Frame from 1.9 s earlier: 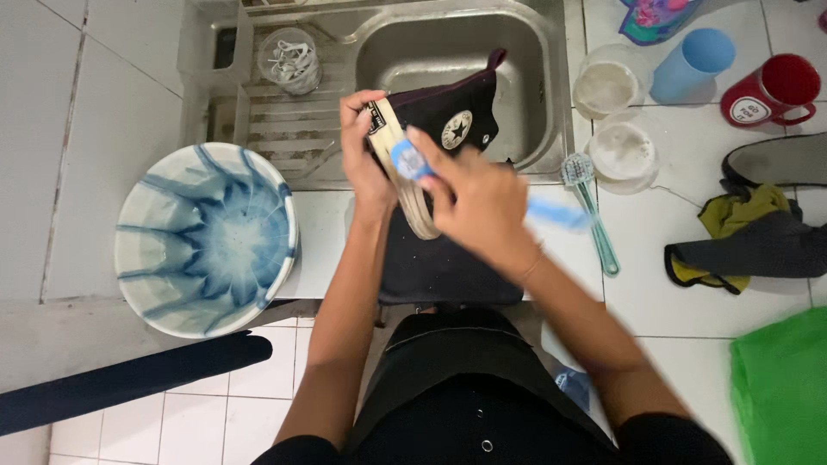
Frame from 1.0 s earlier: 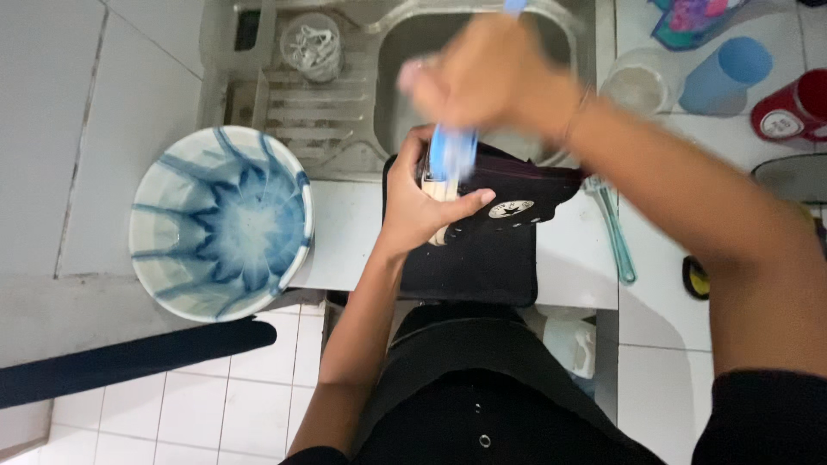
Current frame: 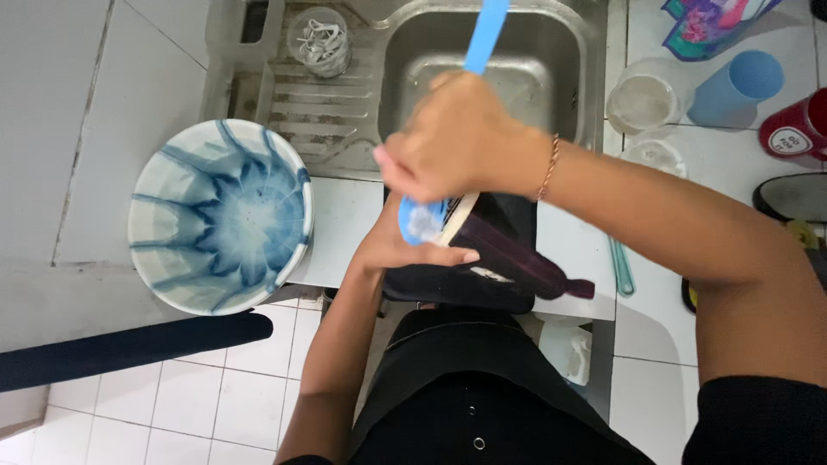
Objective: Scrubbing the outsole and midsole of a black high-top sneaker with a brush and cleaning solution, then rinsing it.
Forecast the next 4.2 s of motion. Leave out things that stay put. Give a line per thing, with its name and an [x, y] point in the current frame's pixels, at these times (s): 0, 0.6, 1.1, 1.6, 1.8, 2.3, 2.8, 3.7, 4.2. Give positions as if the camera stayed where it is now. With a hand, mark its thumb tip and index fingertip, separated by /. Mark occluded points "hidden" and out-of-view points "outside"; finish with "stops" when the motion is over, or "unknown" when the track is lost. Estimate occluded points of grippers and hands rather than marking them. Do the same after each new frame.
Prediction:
black high-top sneaker: [485, 243] [467, 262] [422, 242] [417, 252] [405, 243] [399, 244] [384, 238] [368, 231] [402, 204]
blue long-handled brush: [455, 123] [505, 122] [508, 156] [505, 157] [510, 171] [528, 178] [495, 168] [558, 212] [575, 237]
left hand: [471, 252]/[453, 162] [430, 266]/[438, 195] [369, 187]/[386, 180] [372, 187]/[383, 213] [357, 171]/[383, 185] [344, 166]/[368, 178] [319, 166]/[344, 178] [280, 173]/[312, 184] [371, 194]/[332, 159]
right hand: [380, 145]/[432, 166] [400, 148]/[441, 178] [445, 142]/[465, 176] [418, 150]/[431, 174] [451, 152]/[453, 191] [456, 162]/[461, 197] [415, 163]/[431, 192] [497, 190]/[506, 216] [665, 126]/[740, 119]

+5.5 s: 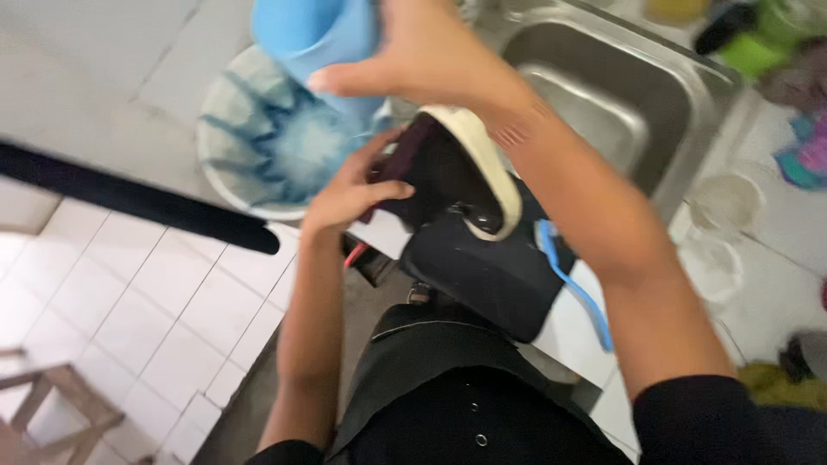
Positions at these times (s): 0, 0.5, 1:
black high-top sneaker: [450, 171] [562, 162] [594, 152]
light blue plastic cup: [317, 45] [422, 63] [428, 61]
left hand: [411, 187]/[409, 131] [533, 140]/[534, 114] [563, 117]/[559, 118]
right hand: [325, 86]/outside [435, 88]/[410, 34] [435, 89]/[416, 31]

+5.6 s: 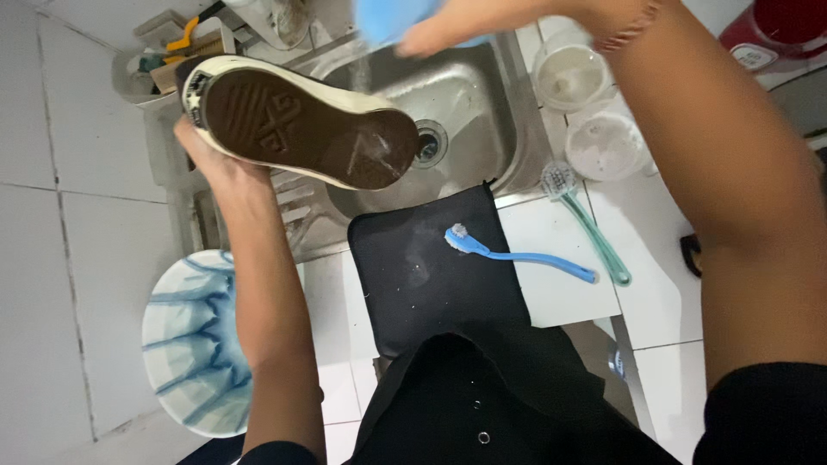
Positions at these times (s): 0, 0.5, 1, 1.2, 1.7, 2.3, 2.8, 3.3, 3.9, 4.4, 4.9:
black high-top sneaker: [297, 123] [292, 122] [338, 173] [384, 213] [382, 218] [397, 227] [394, 234] [384, 228] [412, 214] stops
blue long-handled brush: [519, 256] [519, 256] [519, 256] [519, 256] [519, 256] [519, 256] [514, 259] [413, 248] [442, 251] [440, 253] [441, 258]
light blue plastic cup: hidden [669, 13] [663, 37] stops
left hand: [201, 103]/[211, 110] [194, 63]/[204, 69] [310, 116]/[334, 120] [345, 246]/[370, 243] [394, 299]/[338, 217] [378, 289]/[366, 224] [363, 277]/[350, 246] [369, 277]/[378, 278] [407, 275]/[409, 261] [405, 284]/[406, 280] [407, 273]/[414, 261]

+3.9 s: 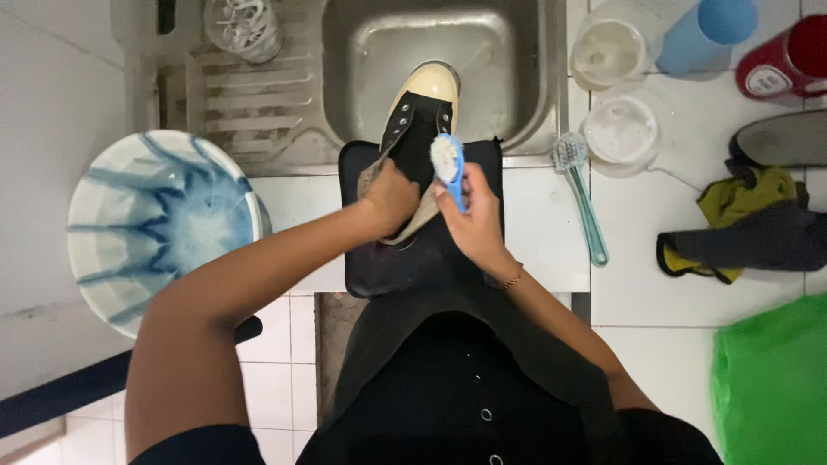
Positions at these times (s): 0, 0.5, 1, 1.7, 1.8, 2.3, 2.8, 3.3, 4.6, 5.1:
black high-top sneaker: [416, 149] [416, 148] [413, 148] [415, 143] [415, 164] [407, 162] [412, 157] [406, 161] [414, 150] [416, 152]
blue long-handled brush: [455, 183] [456, 183] [455, 188] [459, 193] [465, 201] [471, 136] [475, 143] [468, 135] [522, 220] [522, 220]
dark gray insole: hidden hidden hidden hidden [394, 201] [394, 201] [425, 172] [419, 164] [383, 205] [389, 207]
left hand: [396, 211]/[401, 197] [394, 219]/[396, 215] [400, 207]/[409, 196] [423, 168]/[429, 138] [417, 153]/[423, 119] [398, 94]/[386, 68] [425, 186]/[404, 162] [422, 191]/[398, 174] [357, 245]/[347, 205] [423, 248]/[365, 193]
right hand: [440, 189]/[448, 174] [443, 192]/[447, 178] [442, 194]/[449, 183] [443, 192]/[450, 180] [446, 187]/[455, 174] [428, 119]/[448, 93] [441, 121]/[449, 116] [437, 104]/[449, 110] [409, 199]/[387, 181] [417, 206]/[410, 189]

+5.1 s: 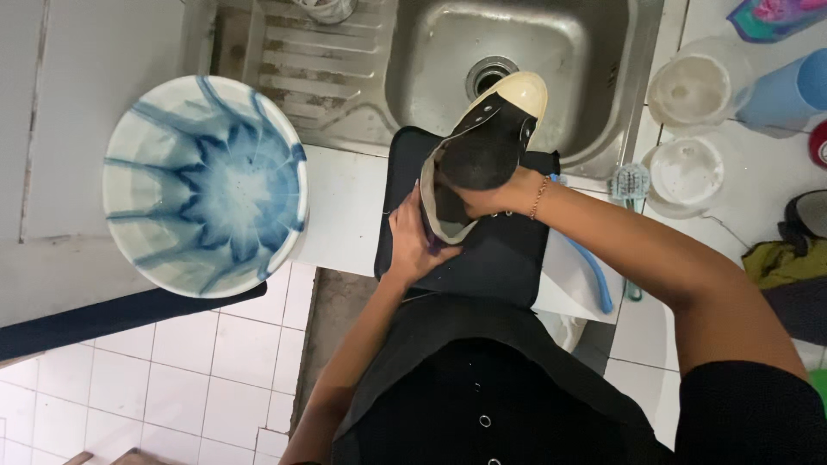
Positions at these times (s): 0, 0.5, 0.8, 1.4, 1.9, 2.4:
black high-top sneaker: [478, 152] [475, 152] [475, 153] [485, 156] [477, 185] [453, 176]
dark gray insole: [448, 207] [445, 205] [444, 209] [455, 205] [540, 112] [697, 107]
left hand: [464, 251]/[416, 184] [460, 249]/[419, 190] [461, 248]/[420, 194] [462, 245]/[423, 190] [457, 239]/[429, 190] [459, 237]/[425, 218]
right hand: [466, 208]/[461, 189] [456, 203]/[464, 197] [451, 206]/[469, 203] [453, 205]/[440, 184] [503, 140]/[485, 137] outside/[750, 95]

